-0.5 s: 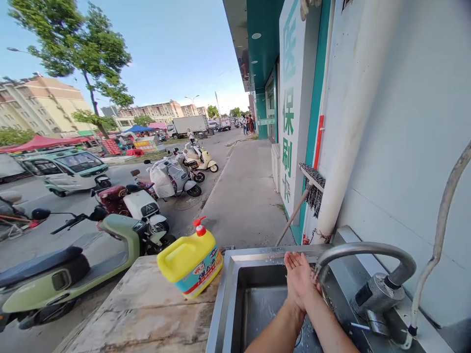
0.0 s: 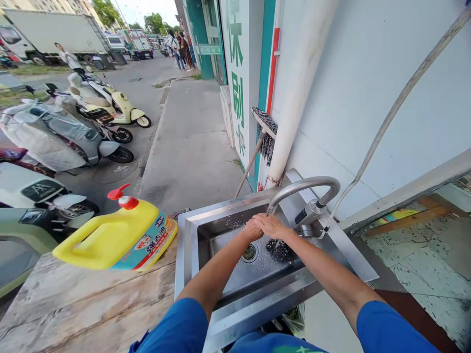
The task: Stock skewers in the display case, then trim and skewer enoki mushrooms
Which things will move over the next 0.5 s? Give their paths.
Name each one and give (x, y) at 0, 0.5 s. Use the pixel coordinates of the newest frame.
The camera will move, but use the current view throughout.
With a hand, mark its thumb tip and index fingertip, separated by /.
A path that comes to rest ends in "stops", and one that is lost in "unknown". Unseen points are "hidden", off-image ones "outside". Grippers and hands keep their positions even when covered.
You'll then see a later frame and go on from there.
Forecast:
right hand: (259, 220)/(258, 221) (289, 220)/(297, 232)

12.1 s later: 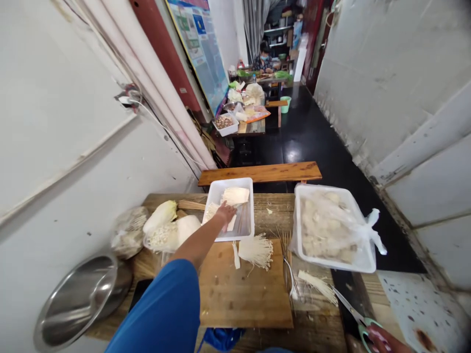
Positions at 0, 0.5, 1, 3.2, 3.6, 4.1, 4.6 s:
pale green kitchen scissors: (368, 333) (360, 319) hidden (328, 277) stops
dark steel cleaver: (347, 297) (347, 297) (347, 297) outside (277, 291) (269, 294) (270, 295)
bunch of enoki mushrooms: (219, 216) (218, 214) (224, 237) (235, 289) stops
left hand: (226, 228)/(237, 211) (227, 227)/(235, 206) (231, 251)/(235, 220) (254, 303)/(252, 268) (252, 290)/(252, 269) stops

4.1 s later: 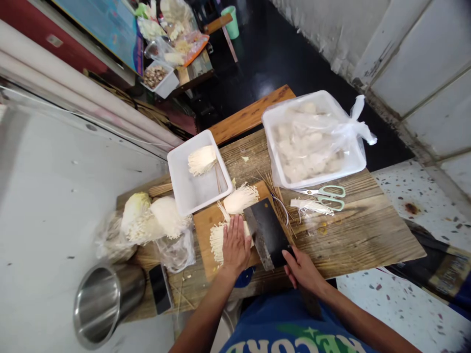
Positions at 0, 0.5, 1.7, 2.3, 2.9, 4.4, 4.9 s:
dark steel cleaver: (266, 233) (267, 234) (268, 235) (267, 235) (256, 226) (245, 240) (258, 235)
bunch of enoki mushrooms: (229, 240) (228, 240) (229, 240) (228, 240) (227, 240) (218, 246) (221, 243)
enoki root end: hidden hidden hidden hidden hidden (232, 235) (243, 233)
left hand: (247, 235)/(241, 218) (247, 235)/(241, 217) (246, 234)/(241, 217) (246, 233)/(242, 216) (244, 232)/(239, 216) (242, 238)/(222, 221) (251, 237)/(246, 224)
right hand: (282, 250)/(286, 261) (280, 251)/(284, 262) (280, 252)/(285, 262) (280, 252)/(284, 262) (269, 245)/(274, 254) (260, 264)/(261, 268) (269, 252)/(273, 255)

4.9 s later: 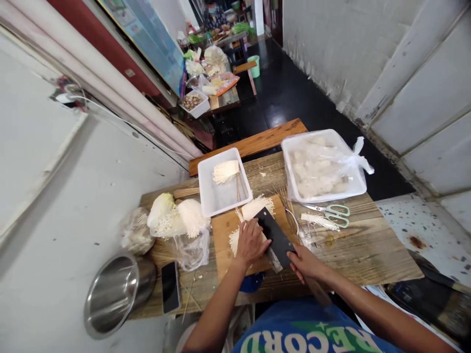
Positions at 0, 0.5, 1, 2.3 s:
bunch of enoki mushrooms: (244, 240) (251, 248) stops
enoki root end: (261, 235) (262, 231) (261, 234) (199, 235)
left hand: (268, 239)/(264, 228) (260, 238)/(265, 236) (259, 243)/(264, 242) (206, 245)/(208, 247)

